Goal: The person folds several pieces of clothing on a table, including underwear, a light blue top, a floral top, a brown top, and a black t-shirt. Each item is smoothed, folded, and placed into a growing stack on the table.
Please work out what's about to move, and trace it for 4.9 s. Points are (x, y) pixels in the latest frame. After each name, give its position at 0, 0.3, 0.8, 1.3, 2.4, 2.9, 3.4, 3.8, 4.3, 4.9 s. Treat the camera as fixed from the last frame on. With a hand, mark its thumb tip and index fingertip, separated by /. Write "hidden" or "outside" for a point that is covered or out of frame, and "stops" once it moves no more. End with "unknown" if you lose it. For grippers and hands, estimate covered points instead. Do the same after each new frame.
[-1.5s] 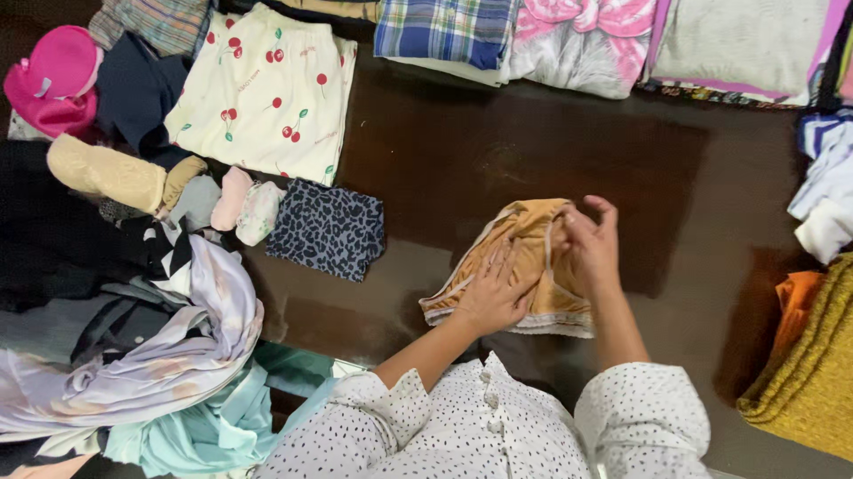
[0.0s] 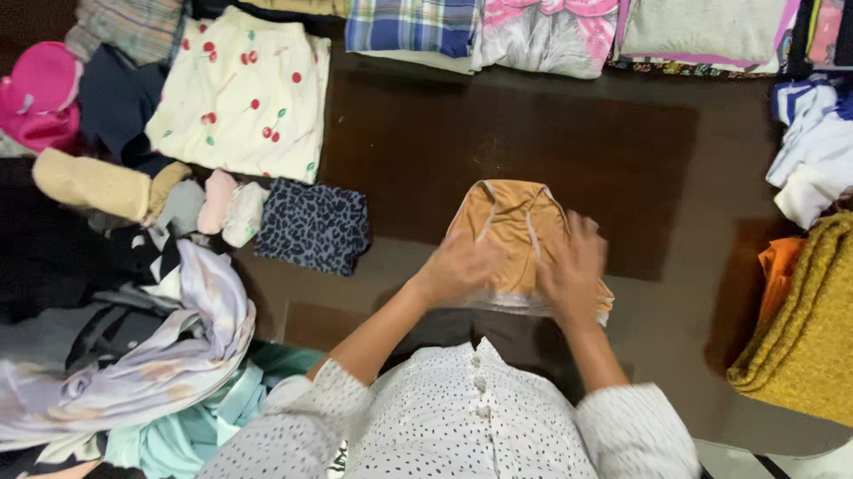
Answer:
tan-orange underwear: (514, 246) (512, 265) (516, 279) (518, 267) (519, 267) (524, 277) (522, 270) (527, 280) (518, 259) (507, 259)
left hand: (484, 274)/(500, 259) (453, 321)/(467, 295) (420, 320)/(421, 312) (427, 281)/(423, 272) (423, 280)/(426, 275) (426, 296)/(426, 287) (430, 274)/(419, 272) (437, 303)/(440, 289) (434, 257)/(421, 246) (433, 255)/(428, 249)
right hand: (534, 261)/(553, 228) (551, 328)/(564, 297) (608, 343)/(606, 336) (608, 315)/(617, 308) (614, 308)/(631, 306) (611, 330)/(619, 320) (615, 306)/(628, 311) (613, 323)/(618, 311) (609, 281)/(621, 294) (592, 276)/(592, 272)

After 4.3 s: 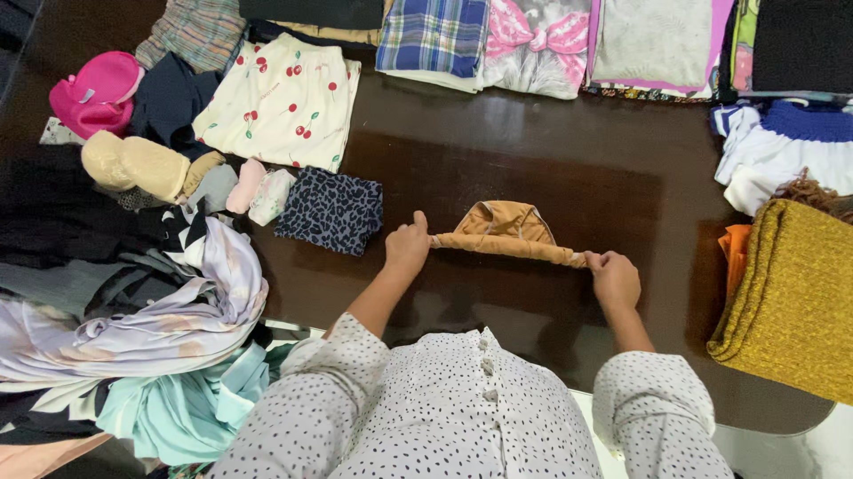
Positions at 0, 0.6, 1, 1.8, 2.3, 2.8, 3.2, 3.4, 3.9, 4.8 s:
tan-orange underwear: (507, 237) (497, 232) (494, 224) (513, 200) (529, 200) (553, 231) (544, 240) (526, 259) (523, 276) (538, 255)
left hand: (431, 234)/(419, 224) (430, 229)/(426, 223) (451, 219)/(471, 203) (509, 186)/(515, 157) (511, 187)/(512, 153) (553, 256)/(564, 225) (526, 264)/(537, 234) (519, 268)/(511, 233) (527, 256)/(534, 271) (526, 261)/(538, 219)
right hand: (588, 256)/(600, 270) (572, 245)/(572, 243) (568, 224)/(570, 251) (544, 233)/(533, 208) (526, 263)/(567, 228) (561, 239)/(560, 224) (551, 239)/(565, 243) (549, 254)/(570, 219) (522, 292)/(516, 287) (536, 253)/(551, 262)

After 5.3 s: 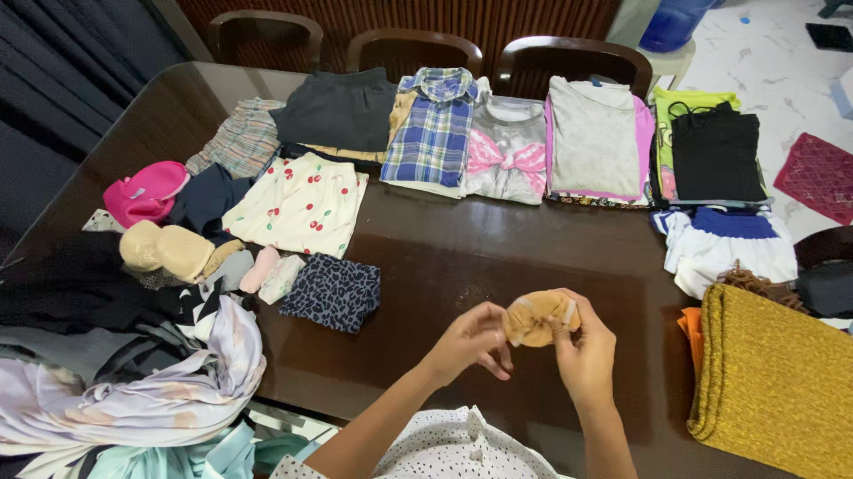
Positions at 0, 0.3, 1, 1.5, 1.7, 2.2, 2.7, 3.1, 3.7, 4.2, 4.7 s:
tan-orange underwear: (540, 318) (536, 337) (543, 333) (556, 340) (545, 330) (533, 355) (425, 345) (345, 347) (276, 238) (241, 242) (241, 242)
black printed t-shirt: (80, 286) (80, 286) (80, 286) (80, 286) (80, 286) (80, 286) (80, 286) (80, 286) (80, 286) (62, 259) (53, 296)
gray patterned top: (80, 346) (80, 346) (80, 346) (80, 346) (80, 346) (80, 346) (80, 346) (80, 346) (80, 346) (3, 306) outside
left hand: (505, 335)/(515, 321) (510, 359)/(501, 347) (518, 341)/(519, 313) (528, 350)/(552, 330) (517, 336)/(509, 302) (496, 350)/(480, 344) (404, 342)/(405, 315) (342, 361)/(356, 339) (256, 332)/(228, 307) (88, 327)/(50, 316) outside
right hand: (549, 315)/(551, 294) (534, 331)/(549, 314) (580, 360)/(568, 338) (540, 361)/(580, 307) (543, 340)/(553, 311) (523, 358)/(526, 360) (460, 341)/(453, 322) (383, 336)/(385, 290) (295, 257)/(307, 233) (106, 293)/(105, 253) outside

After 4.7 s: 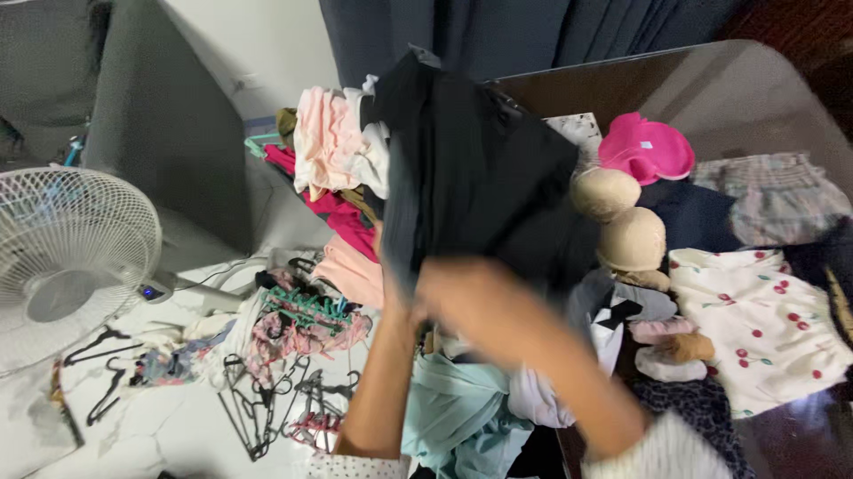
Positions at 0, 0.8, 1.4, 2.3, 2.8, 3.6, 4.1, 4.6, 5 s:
black printed t-shirt: (486, 186) (519, 307) (718, 403) outside outside outside outside outside outside
gray patterned top: (403, 213) (482, 292) stops
left hand: (386, 231)/(427, 214) (442, 308)/(430, 286) outside outside outside outside outside outside outside
right hand: (444, 314)/(440, 313) (493, 196)/(508, 163) outside outside outside outside outside outside outside

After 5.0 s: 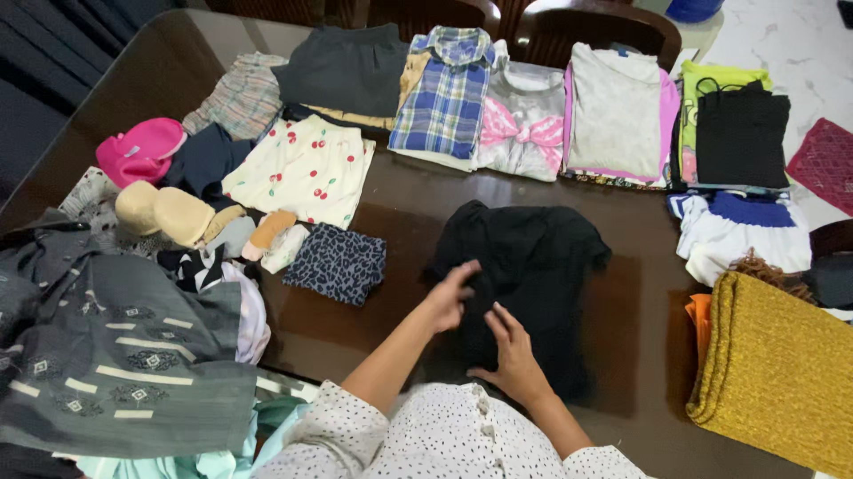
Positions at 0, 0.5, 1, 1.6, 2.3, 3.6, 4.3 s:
black printed t-shirt: (526, 286) (523, 272) (516, 272) (531, 336) (503, 329) (538, 331) (548, 321)
left hand: (475, 277)/(483, 280) (511, 327)/(508, 304) (463, 255)/(472, 251) (480, 297)/(481, 282) (531, 283)/(540, 277) (536, 303)/(534, 275) (544, 323)/(551, 297)
right hand: (476, 374)/(490, 314) (518, 302)/(518, 296) (572, 279)/(562, 283) (647, 275)/(647, 276) (553, 313)/(558, 273) (592, 304)/(585, 269) (606, 289)/(604, 267)

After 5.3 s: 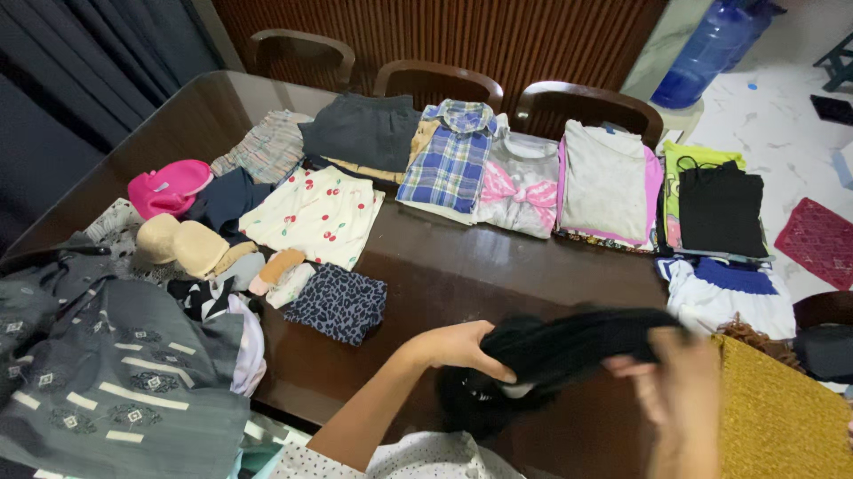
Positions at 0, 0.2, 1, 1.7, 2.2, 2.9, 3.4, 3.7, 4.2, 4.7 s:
black printed t-shirt: (546, 359) (561, 368) (530, 350) (517, 323) (516, 306) (550, 335) (574, 351) (601, 334) (610, 245) (523, 343)
left hand: (503, 379)/(500, 351) (506, 327)/(512, 334) (506, 306)/(523, 316) (488, 280)/(508, 286) (520, 323)/(533, 313) (462, 257)/(480, 270) (440, 270)/(474, 281) (407, 239)/(410, 222) (363, 164)/(396, 169) (376, 396)/(386, 386)
right hand: (653, 335)/(643, 323) (703, 316)/(719, 292) (569, 316)/(573, 323) (536, 347)/(546, 322) (541, 347)/(540, 331) (675, 329)/(645, 310) (737, 360)/(738, 337) (835, 364)/(816, 352) (817, 363)/(813, 341) outside/(625, 477)

